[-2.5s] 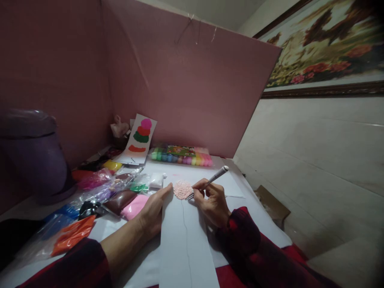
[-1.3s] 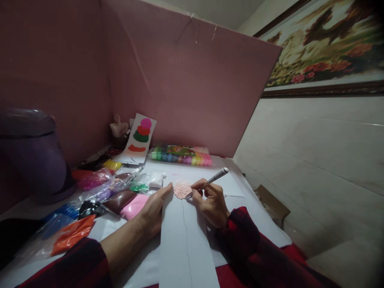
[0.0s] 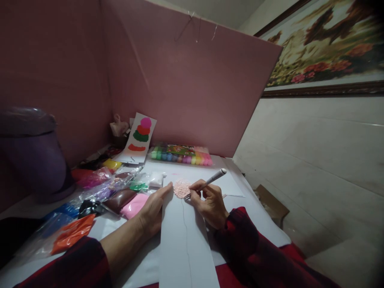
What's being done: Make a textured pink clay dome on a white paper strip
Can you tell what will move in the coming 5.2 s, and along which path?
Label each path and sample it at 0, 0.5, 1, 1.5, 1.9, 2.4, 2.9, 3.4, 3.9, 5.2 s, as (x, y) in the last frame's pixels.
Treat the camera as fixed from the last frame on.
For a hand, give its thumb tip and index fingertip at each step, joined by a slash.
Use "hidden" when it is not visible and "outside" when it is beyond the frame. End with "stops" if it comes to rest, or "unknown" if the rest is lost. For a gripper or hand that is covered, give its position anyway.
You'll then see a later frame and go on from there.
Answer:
metal fork with white handle: (205, 184) (208, 182) (213, 180) (205, 184) (205, 183) (205, 184) (218, 173) (176, 180) (168, 180) (159, 171)
white paper strip with pink clay dome: (186, 233) (186, 233) (186, 231) (186, 232) (186, 232) (186, 232) (185, 228) (185, 225) (185, 225) (187, 228)
right hand: (194, 190)/(191, 193) (195, 189)/(193, 192) (198, 186)/(196, 188) (193, 190)/(191, 193) (193, 190)/(191, 193) (192, 190)/(190, 193) (205, 174)/(199, 179) (181, 190)/(180, 199) (196, 172)/(194, 181) (185, 207)/(175, 186)

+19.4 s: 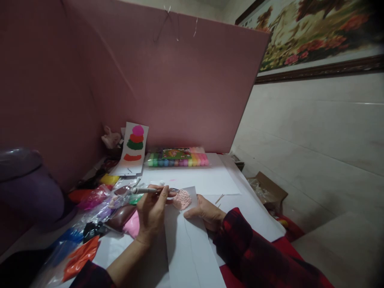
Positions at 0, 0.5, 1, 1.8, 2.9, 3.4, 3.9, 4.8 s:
metal fork with white handle: (156, 190) (159, 190) (156, 191) (160, 192) (151, 186) (165, 198) (165, 197) (213, 185)
white paper strip with pink clay dome: (190, 238) (191, 238) (190, 238) (191, 238) (190, 236) (189, 229) (188, 228) (182, 225)
left hand: (169, 186)/(167, 189) (172, 186)/(169, 189) (171, 186)/(168, 189) (175, 189)/(172, 190) (161, 181)/(161, 184) (171, 193)/(168, 191) (172, 194)/(172, 198) (169, 205)/(169, 188)
right hand: (187, 220)/(172, 198) (186, 219)/(173, 199) (187, 219)/(173, 197) (187, 220)/(173, 200) (187, 215)/(176, 197) (186, 209)/(179, 192) (196, 186)/(195, 180) (197, 181)/(201, 186)

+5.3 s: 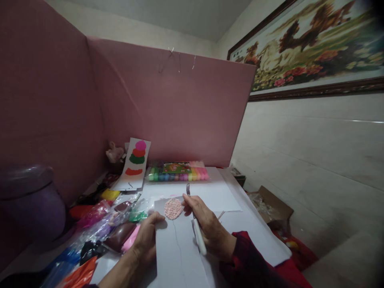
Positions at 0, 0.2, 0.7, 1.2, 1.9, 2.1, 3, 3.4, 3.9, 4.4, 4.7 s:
metal fork with white handle: (195, 218) (194, 220) (204, 215) (208, 211) (206, 213) (205, 213) (205, 213) (206, 213) (207, 212) (200, 201) (196, 198)
white paper strip with pink clay dome: (179, 244) (178, 245) (179, 246) (182, 247) (185, 249) (185, 248) (185, 248) (186, 248) (186, 248) (188, 256) (189, 258)
left hand: (170, 217)/(179, 207) (168, 214)/(180, 205) (170, 208)/(180, 204) (174, 210)/(186, 207) (177, 211)/(187, 209) (177, 210)/(187, 208) (175, 209)/(187, 208) (175, 209)/(187, 207) (175, 210)/(187, 208) (180, 225)/(184, 225) (181, 228)/(184, 228)
right hand: (193, 222)/(182, 196) (193, 217)/(179, 199) (193, 205)/(191, 207) (203, 211)/(190, 205) (196, 210)/(189, 207) (195, 210)/(189, 207) (194, 209)/(188, 205) (197, 212)/(188, 204) (199, 209)/(189, 199) (197, 203)/(185, 203) (193, 205)/(182, 207)

